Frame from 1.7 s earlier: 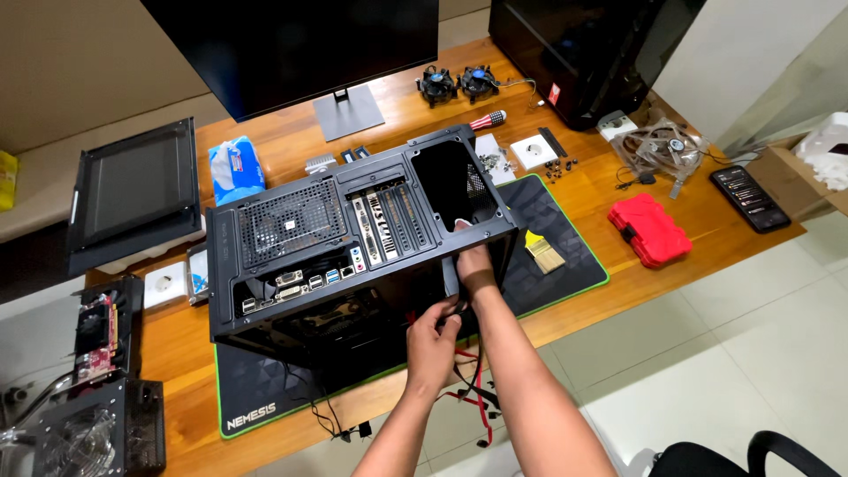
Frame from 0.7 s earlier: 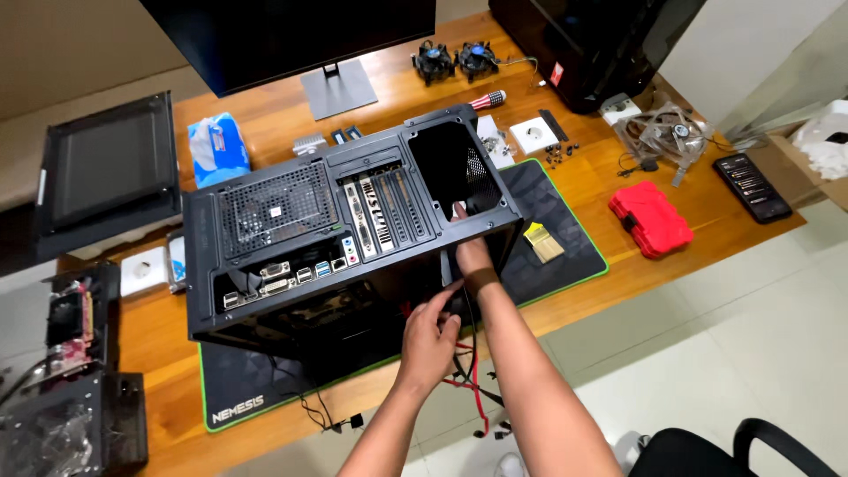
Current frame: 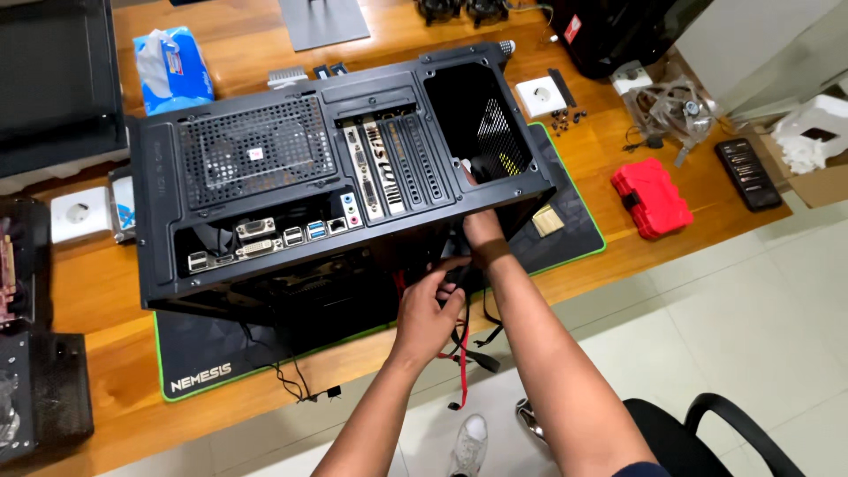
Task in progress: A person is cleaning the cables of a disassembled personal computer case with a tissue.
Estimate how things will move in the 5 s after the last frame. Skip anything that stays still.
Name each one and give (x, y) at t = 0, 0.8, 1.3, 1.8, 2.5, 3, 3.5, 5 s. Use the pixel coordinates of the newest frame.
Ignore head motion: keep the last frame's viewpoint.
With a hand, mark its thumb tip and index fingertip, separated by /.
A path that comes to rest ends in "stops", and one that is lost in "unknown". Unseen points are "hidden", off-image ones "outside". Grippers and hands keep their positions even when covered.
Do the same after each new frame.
white tissue: (466, 168) (461, 187) (457, 190) (453, 193) (452, 216) (462, 241) (464, 240) (434, 225)
black cable bundle: (460, 289) (483, 306) (480, 307) (492, 329) (474, 308) (473, 314) (477, 316) (431, 254)
left hand: (460, 293)/(458, 270) (472, 318)/(479, 295) (471, 310)/(474, 295) (492, 319)/(489, 306) (468, 304)/(457, 284) (469, 313)/(458, 287) (475, 321)/(462, 291) unknown
right hand: (450, 225)/(439, 208) (448, 230)/(451, 199) (437, 223)/(442, 190) (433, 226)/(440, 187) (439, 250)/(440, 208) (455, 277)/(449, 232) (457, 275)/(449, 233) (442, 269)/(434, 226)

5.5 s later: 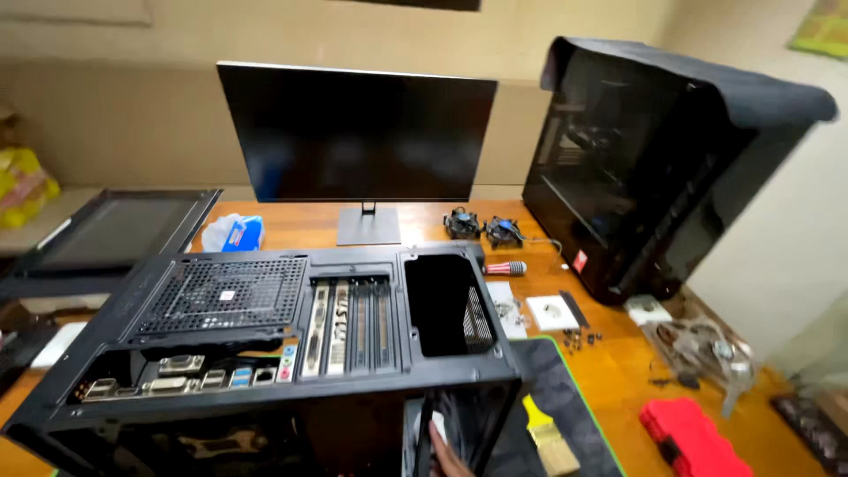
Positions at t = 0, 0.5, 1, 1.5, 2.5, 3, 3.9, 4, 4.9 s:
white tissue: (437, 424) (446, 418) (434, 423) (449, 418) (448, 337) hidden hidden hidden (449, 342)
black cable bundle: (424, 444) outside outside outside outside outside outside outside outside
right hand: (426, 461)/(429, 422) (439, 458)/(441, 407) (438, 449)/(444, 407) (453, 435)/(456, 399) (441, 348)/(450, 321) (451, 300)/(444, 308) (446, 328)/(446, 327) (449, 330)/(449, 327) (451, 359)/(447, 357)

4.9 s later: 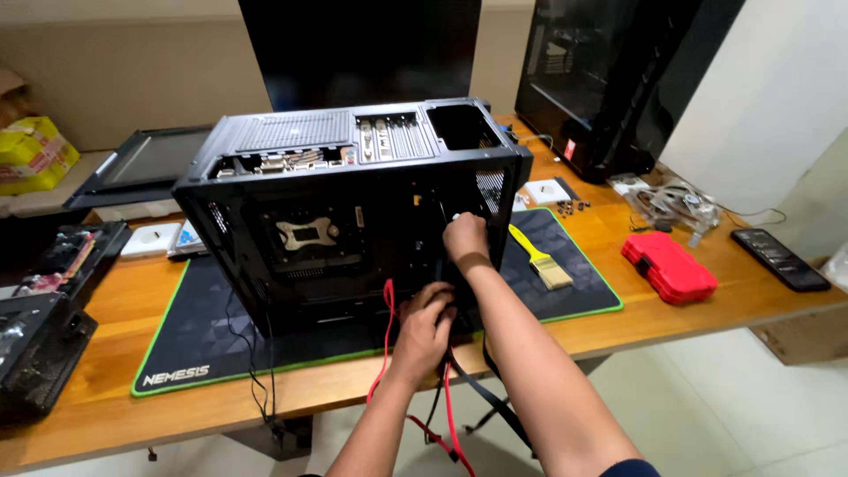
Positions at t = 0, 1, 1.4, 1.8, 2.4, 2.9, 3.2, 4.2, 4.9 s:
black cable bundle: (453, 325) (453, 317) (457, 323) (462, 348) (459, 348) (461, 343) (458, 341) stops
red SATA cables: (388, 331) (391, 319) (393, 322) (395, 327) (391, 323) (395, 321) (394, 317) (393, 313) (391, 311)
left hand: (455, 310)/(457, 301) (451, 311)/(460, 300) (453, 314)/(461, 304) (464, 312)/(462, 306) (467, 309)/(464, 305) (469, 300)/(466, 297) (467, 297)/(460, 297) (460, 289)/(458, 287) (460, 293)/(460, 285)
right hand: (460, 229)/(456, 232) (439, 209)/(444, 213) (449, 209)/(451, 211) (457, 210)/(460, 218) (461, 218)/(463, 224) (461, 218)/(466, 220) (459, 219)/(465, 222) (452, 211)/(455, 210) (449, 217)/(450, 215)

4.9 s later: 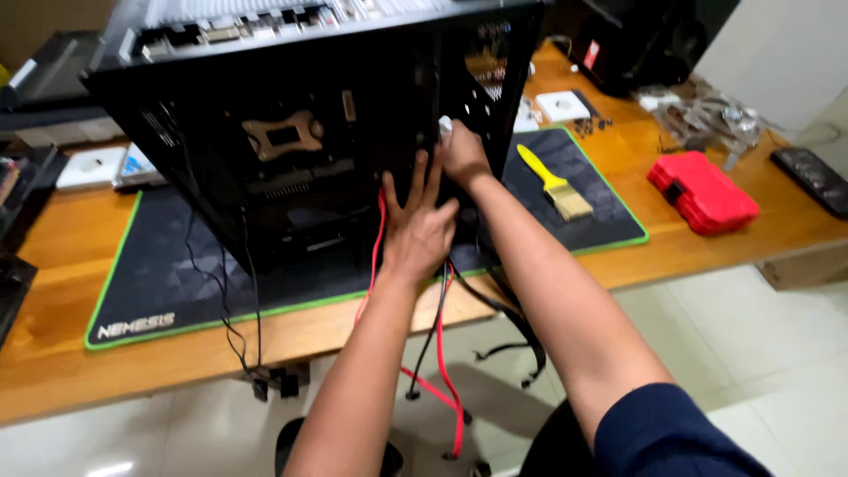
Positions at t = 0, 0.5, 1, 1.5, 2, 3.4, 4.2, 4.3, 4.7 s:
white tissue: (445, 126) (453, 113) hidden hidden hidden (442, 122) (457, 144) stops
right hand: (444, 131)/(444, 129) (452, 122)/(446, 119) (448, 105)/(439, 103) (457, 139)/(453, 124) (441, 93)/(440, 95) (455, 140)/(437, 122) (464, 168)/(448, 145) (466, 173)/(449, 148) (469, 176)/(450, 147)

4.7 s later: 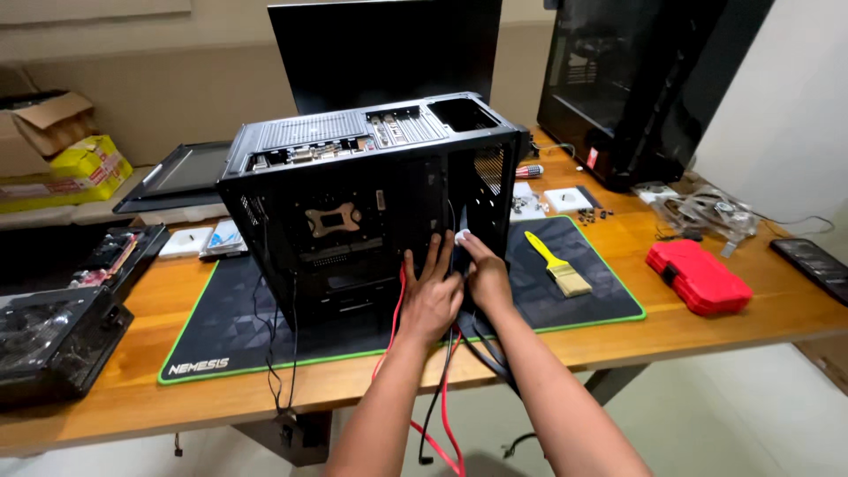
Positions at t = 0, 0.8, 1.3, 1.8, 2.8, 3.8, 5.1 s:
white tissue: (461, 237) (462, 247) (465, 209) (463, 222) (467, 196) (469, 224) (471, 249)
left hand: (463, 286)/(461, 280) (459, 291)/(455, 287) (460, 294)/(456, 292) (460, 300)/(457, 297) (463, 296)/(458, 297) (466, 296)/(461, 297) (463, 296)/(464, 290)
right hand: (474, 264)/(457, 239) (474, 284)/(455, 249) (465, 227)/(459, 208) (456, 244)/(465, 248) (460, 211)/(454, 206) (472, 224)/(463, 220) (468, 248)/(463, 239)

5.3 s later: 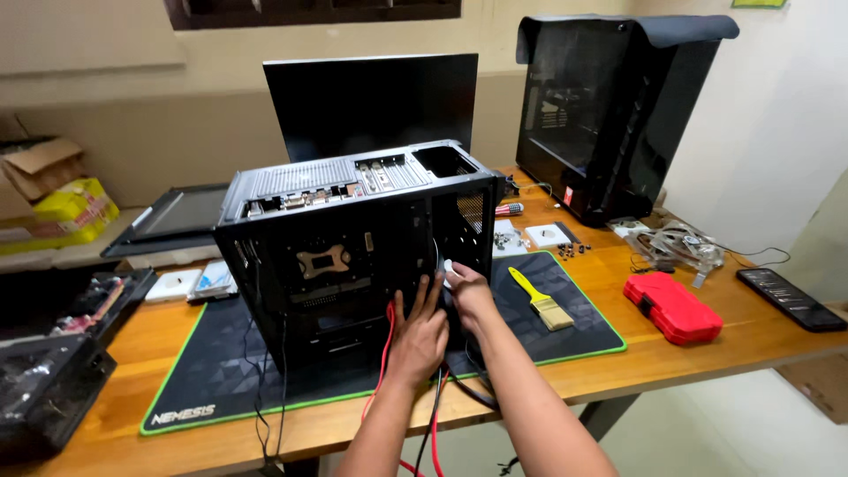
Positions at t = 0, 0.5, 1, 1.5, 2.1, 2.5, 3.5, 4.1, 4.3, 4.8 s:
white tissue: (448, 270) (454, 296) (456, 303) (439, 304) (439, 311) (439, 312) (439, 324) (446, 318) (462, 307) (476, 307)
left hand: (447, 324)/(446, 323) (443, 325)/(445, 315) (442, 326)/(439, 324) (448, 326)/(435, 323) (426, 313)/(425, 327) (426, 312)/(423, 330) (422, 313)/(424, 308) (433, 325)/(428, 309) (439, 325)/(430, 310) (449, 339)/(460, 328)
right hand: (446, 271)/(451, 264) (447, 295)/(446, 294) (452, 315)/(464, 296) (442, 312)/(446, 310) (448, 310)/(443, 310) (454, 305)/(448, 306) (439, 328)/(438, 310) (442, 316)/(454, 301) (457, 314)/(466, 303) (481, 310)/(486, 307)

